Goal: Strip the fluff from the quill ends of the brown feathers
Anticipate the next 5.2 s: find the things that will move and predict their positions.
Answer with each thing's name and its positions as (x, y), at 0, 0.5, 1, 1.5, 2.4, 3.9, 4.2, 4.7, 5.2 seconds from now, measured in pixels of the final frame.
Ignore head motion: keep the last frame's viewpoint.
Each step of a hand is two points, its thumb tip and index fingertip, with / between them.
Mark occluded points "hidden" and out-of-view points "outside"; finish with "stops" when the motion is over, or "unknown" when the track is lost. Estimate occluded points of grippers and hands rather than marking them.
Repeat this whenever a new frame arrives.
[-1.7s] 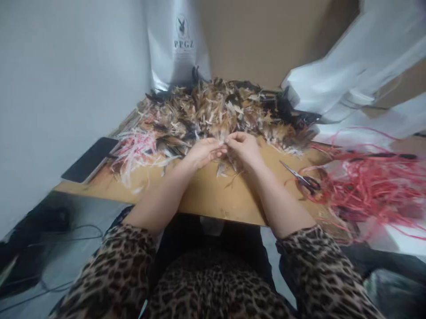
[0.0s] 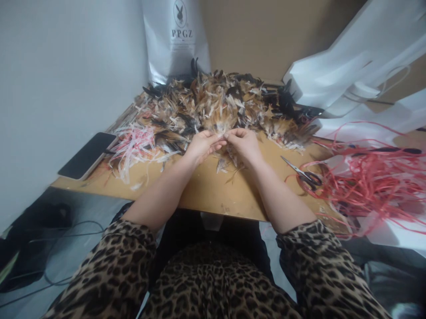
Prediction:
small brown feather with pale fluff: (222, 164) (222, 164) (222, 164) (222, 164) (222, 164) (222, 164) (222, 164) (221, 161) (229, 136)
left hand: (223, 135)/(221, 136) (225, 136)/(223, 137) (228, 141)/(227, 143) (228, 140)/(226, 143) (227, 142)/(227, 144) (226, 142)/(227, 144) (221, 133)/(220, 136) (218, 132)/(218, 132) (221, 138)/(222, 138)
right hand: (224, 134)/(224, 136) (225, 132)/(228, 132) (226, 133)/(229, 134) (224, 134)/(227, 134) (224, 136)/(228, 137) (222, 135)/(226, 138) (225, 143)/(226, 142) (225, 156)/(219, 159) (238, 132)/(230, 131)

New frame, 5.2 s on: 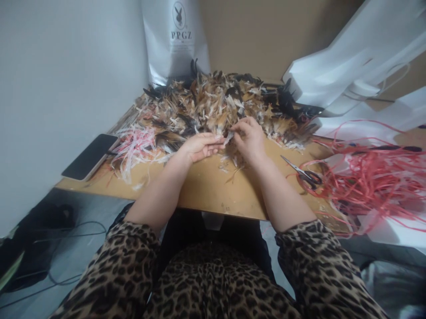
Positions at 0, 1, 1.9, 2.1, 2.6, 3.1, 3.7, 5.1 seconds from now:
bunch of brown feathers: (220, 121) (222, 120) (222, 120) (217, 118) (215, 116) (216, 117) (214, 114) (222, 120)
left hand: (221, 138)/(222, 138) (222, 134)/(223, 136) (223, 135)/(222, 138) (218, 130)/(217, 132) (215, 128)/(214, 130) (218, 132)/(218, 132) (218, 128)/(216, 130) (224, 133)/(222, 137)
right hand: (237, 132)/(230, 131) (224, 129)/(228, 135) (230, 127)/(230, 133) (233, 135)/(234, 138) (224, 141)/(222, 140) (229, 134)/(225, 133) (228, 127)/(229, 132) (225, 131)/(225, 133)

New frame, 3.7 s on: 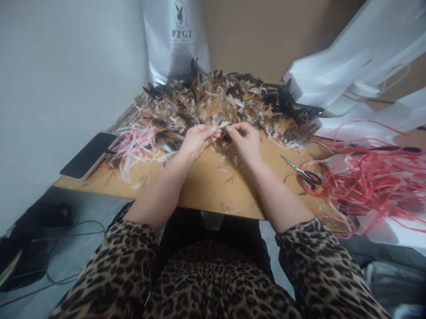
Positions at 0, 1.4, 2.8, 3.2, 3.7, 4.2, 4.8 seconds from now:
bunch of brown feathers: (214, 113) (222, 120) (220, 122) (211, 116) (215, 116) (221, 118) (221, 123)
left hand: (218, 127)/(216, 130) (224, 132)/(222, 137) (221, 135)/(218, 139) (213, 122)/(209, 128) (218, 126)/(215, 130) (222, 131)/(220, 134) (222, 136)/(223, 137)
right hand: (229, 127)/(229, 132) (225, 131)/(225, 132) (227, 147)/(228, 147) (225, 146)/(227, 144) (220, 130)/(224, 135) (224, 130)/(226, 135) (224, 133)/(227, 135)

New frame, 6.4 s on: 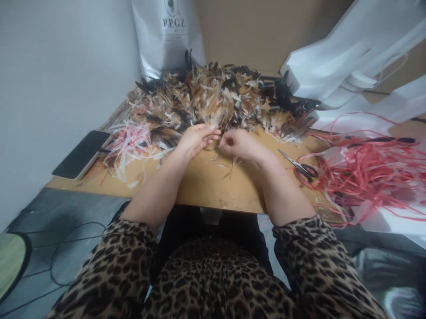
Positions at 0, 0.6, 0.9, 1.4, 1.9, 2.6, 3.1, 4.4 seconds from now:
bunch of brown feathers: (216, 113) (217, 115) (218, 114) (221, 120) (214, 110) (223, 116) (225, 115) (219, 114)
left hand: (217, 127)/(217, 128) (220, 131)/(222, 128) (220, 129)/(220, 130) (221, 135)/(220, 138) (217, 125)/(217, 127) (223, 132)/(222, 136) (226, 131)/(225, 137) (222, 130)/(222, 132)
right hand: (224, 148)/(222, 149) (230, 119)/(231, 121) (233, 118)/(231, 123) (226, 139)/(227, 142) (227, 125)/(231, 130) (225, 126)/(228, 129) (223, 122)/(227, 130) (242, 149)/(238, 150)

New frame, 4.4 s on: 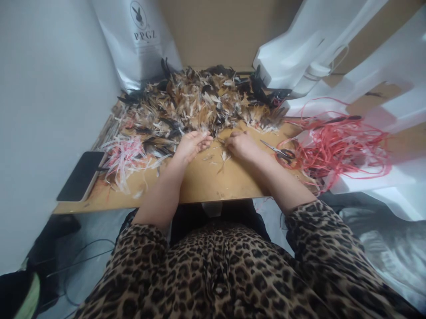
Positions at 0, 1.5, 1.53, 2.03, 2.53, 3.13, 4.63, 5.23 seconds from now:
left hand: (208, 133)/(209, 135) (211, 134)/(213, 135) (211, 134)/(213, 135) (213, 137)/(214, 138) (210, 133)/(211, 136) (199, 128)/(201, 128) (210, 135)/(211, 135) (211, 135)/(210, 138)
right hand: (229, 146)/(226, 148) (218, 128)/(220, 131) (218, 128)/(220, 131) (215, 130)/(216, 132) unknown

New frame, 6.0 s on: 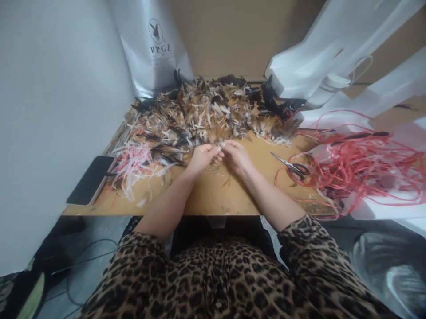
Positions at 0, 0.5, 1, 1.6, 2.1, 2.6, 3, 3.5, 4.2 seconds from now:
bunch of brown feathers: (216, 135) (211, 128) (210, 127) (212, 134) (212, 133) (208, 129) (213, 134) (214, 137) (171, 118)
left hand: (222, 148)/(221, 153) (214, 142)/(216, 144) (214, 143)/(216, 144) (219, 149)/(219, 150) (216, 146)/(217, 148) (213, 143)/(214, 145) (220, 148)/(220, 151) (222, 150)/(222, 155) (180, 125)/(182, 127)
right hand: (221, 143)/(222, 145) (243, 152)/(242, 153) (232, 151)/(232, 153) (220, 146)/(222, 146) (220, 145)/(222, 145) (214, 152)/(216, 155) (221, 144)/(223, 146) (220, 146)/(224, 148) (207, 148)/(203, 149)

